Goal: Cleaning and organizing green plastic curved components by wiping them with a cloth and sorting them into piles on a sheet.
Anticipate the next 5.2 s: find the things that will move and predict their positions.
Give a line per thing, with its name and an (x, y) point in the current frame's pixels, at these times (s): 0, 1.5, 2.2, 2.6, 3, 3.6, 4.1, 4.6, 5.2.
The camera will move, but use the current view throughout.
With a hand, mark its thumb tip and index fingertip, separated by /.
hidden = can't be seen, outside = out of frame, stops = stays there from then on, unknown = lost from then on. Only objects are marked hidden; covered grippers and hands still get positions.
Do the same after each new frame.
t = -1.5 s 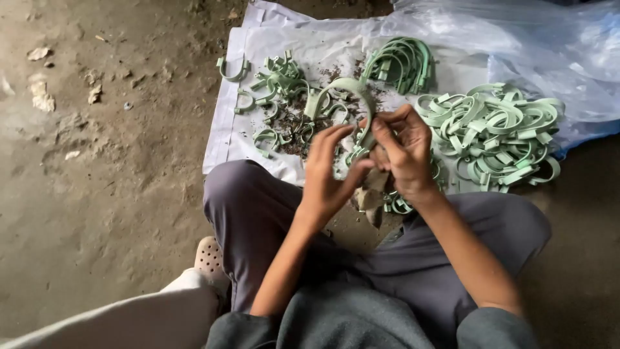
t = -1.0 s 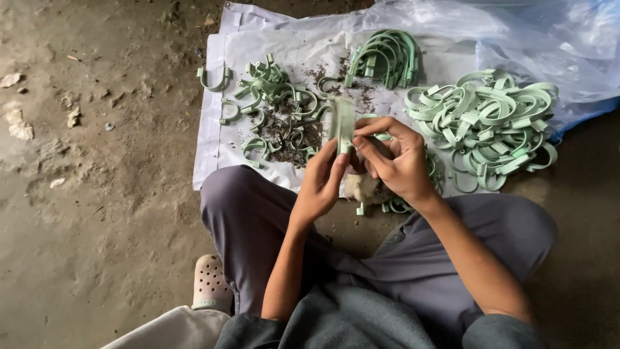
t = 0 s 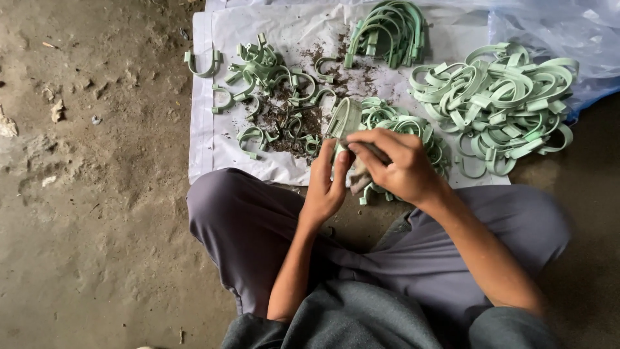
green curved plastic clamp: (347, 118) (353, 139) (338, 137) (342, 138) (350, 140) (353, 142) (367, 151) (358, 158) (344, 149)
dirty brownish wiping cloth: (364, 170) (396, 162) (363, 171) (373, 178) (374, 178) (372, 179) (401, 169) (378, 178) (371, 189)
left hand: (343, 152)/(354, 147) (345, 172)/(360, 163) (334, 163)/(350, 164) (336, 166)/(351, 170) (349, 178)/(357, 181) (348, 177)/(356, 181) (350, 185)/(360, 191) (350, 178)/(359, 162) (334, 168)/(347, 170)
right hand: (352, 148)/(348, 144) (407, 115)/(383, 116) (356, 159)/(349, 153) (352, 158)/(350, 152) (366, 148)/(363, 150) (366, 151)/(362, 155) (411, 115)/(408, 115) (372, 149)/(372, 141) (353, 170)/(345, 173)

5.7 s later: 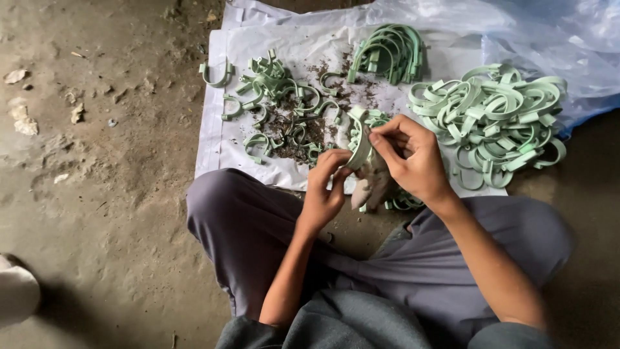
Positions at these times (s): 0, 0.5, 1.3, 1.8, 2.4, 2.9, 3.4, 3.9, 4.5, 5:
green curved plastic clamp: (362, 143) (352, 139) (359, 144) (352, 149) (355, 152) (348, 152) (358, 151) (342, 148) (348, 140) (350, 145)
dirty brownish wiping cloth: (374, 176) (363, 181) (378, 166) (397, 160) (384, 160) (396, 170) (394, 158) (393, 163) (403, 145) (386, 160)
left hand: (350, 166)/(356, 162) (342, 164)/(349, 167) (343, 168)/(351, 176) (331, 174)/(344, 180) (335, 178)/(345, 186) (326, 174)/(342, 187) (339, 178)/(350, 188) (320, 168)/(335, 183) (325, 166)/(337, 175) (329, 166)/(338, 182)
right hand: (374, 138)/(374, 133) (351, 161)/(349, 162) (380, 144)/(371, 147) (409, 118)/(408, 116) (387, 136)/(383, 137) (399, 138)/(394, 140) (383, 135)/(381, 131) (400, 139)/(390, 137) (389, 127)/(395, 117) (402, 131)/(384, 135)

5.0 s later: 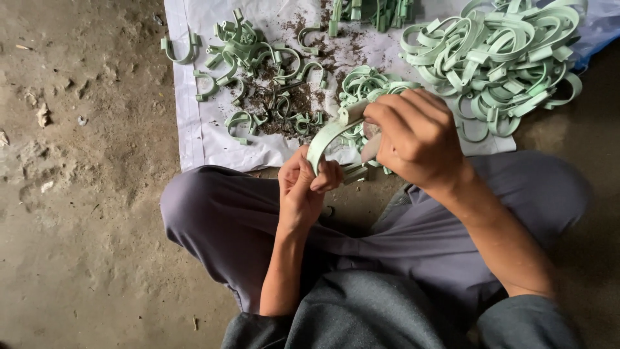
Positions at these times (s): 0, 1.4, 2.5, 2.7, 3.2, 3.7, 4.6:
green curved plastic clamp: (328, 132) (358, 159) (351, 118) (354, 117) (331, 104) (325, 109) (331, 115)
dirty brownish wiping cloth: (374, 141) (403, 148) (381, 140) (379, 144) (375, 149) (350, 154) (341, 165)
left hand: (306, 161)/(321, 177) (330, 170)/(345, 170) (347, 163)/(362, 160) (356, 164)/(362, 158) (336, 144)/(338, 157) (322, 149)/(332, 145) (319, 159)/(328, 156)
right hand: (390, 104)/(370, 111) (378, 103)/(373, 79) (372, 95)/(385, 107) (373, 96)/(386, 109) (371, 117)/(356, 87) (337, 144)/(324, 133) (345, 142)/(328, 127)

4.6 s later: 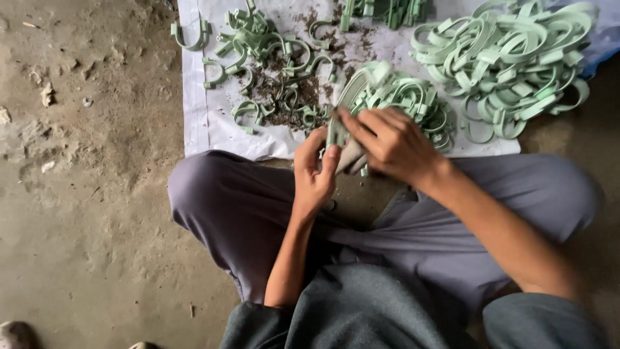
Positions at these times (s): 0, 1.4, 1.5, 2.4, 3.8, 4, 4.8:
green curved plastic clamp: (347, 101) (352, 100) (350, 99) (347, 91) (335, 132) (329, 125) (319, 136)
dirty brownish wiping cloth: (353, 153) (366, 149) (360, 152) (392, 116) (361, 154) (368, 157) (375, 127)
left hand: (332, 144)/(341, 143) (340, 142)/(350, 150) (330, 139)/(344, 147) (341, 147)/(329, 123) (346, 146)/(343, 148) (331, 138)/(336, 142) (330, 142)/(332, 138)
right hand: (358, 130)/(342, 115) (363, 118)/(346, 95) (352, 136)/(330, 120) (353, 122)/(340, 114) (346, 131)/(339, 133) (353, 134)/(346, 133) (337, 136)/(333, 133)

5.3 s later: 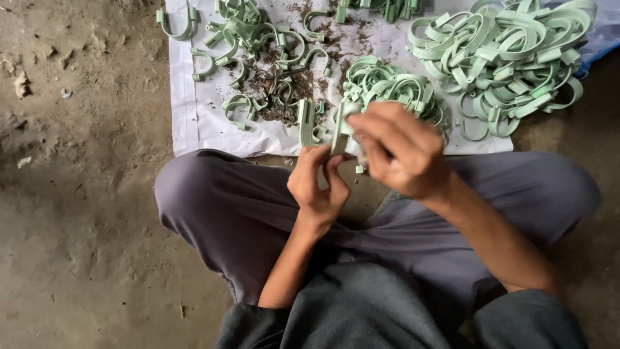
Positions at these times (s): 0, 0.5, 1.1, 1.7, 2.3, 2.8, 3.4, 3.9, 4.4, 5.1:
green curved plastic clamp: (334, 138) (351, 135) (343, 143) (349, 134) (367, 150) (388, 111) (351, 134) (340, 138) (360, 154) (346, 115)
dirty brownish wiping cloth: (373, 150) (390, 128) (393, 154) (375, 171) (393, 162) (399, 142) (405, 131) (386, 164) (396, 154) (371, 172)
left hand: (337, 153)/(337, 148) (341, 152)/(346, 155) (329, 160)/(338, 162) (344, 153)/(349, 139) (342, 168)/(357, 157) (330, 161)/(336, 120) (331, 143)/(345, 129) (327, 139)/(335, 148) (328, 142)/(338, 137) (340, 157)/(349, 147)
right hand: (362, 128)/(351, 124) (407, 75)/(397, 74) (366, 134)/(368, 124) (357, 122)/(358, 118) (395, 100)/(394, 88) (406, 147)/(398, 116) (375, 151)/(361, 148) (384, 144)/(384, 139) (387, 121)/(384, 111) (350, 152)/(357, 149)

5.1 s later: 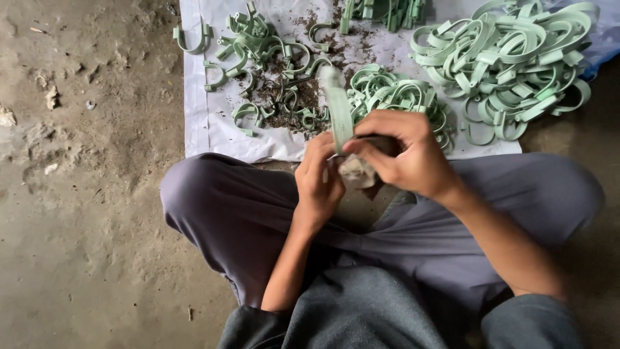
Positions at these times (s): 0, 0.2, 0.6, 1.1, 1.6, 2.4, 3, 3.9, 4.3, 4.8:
green curved plastic clamp: (340, 114) (331, 115) (368, 127) (350, 117) (308, 115) (335, 97) (335, 110) (333, 112) (349, 120) (366, 117)
dirty brownish wiping cloth: (362, 167) (372, 146) (394, 131) (388, 164) (384, 135) (391, 126) (379, 129) (373, 157) (368, 151) (387, 143)
left hand: (334, 154)/(343, 144) (324, 151)/(335, 145) (343, 163)/(362, 166) (321, 162)/(345, 163) (298, 161)/(310, 161) (335, 190)/(309, 136) (321, 152)/(344, 170) (326, 145)/(335, 148) (343, 154)/(355, 152) (352, 161)/(364, 151)
right hand: (342, 147)/(350, 146) (363, 126)/(376, 116) (370, 103)/(369, 101) (362, 147)/(353, 151) (376, 110)/(379, 84) (377, 94)/(379, 82) (372, 90)/(369, 73) (352, 139)/(341, 139) (358, 114)/(356, 119) (374, 103)/(376, 96)

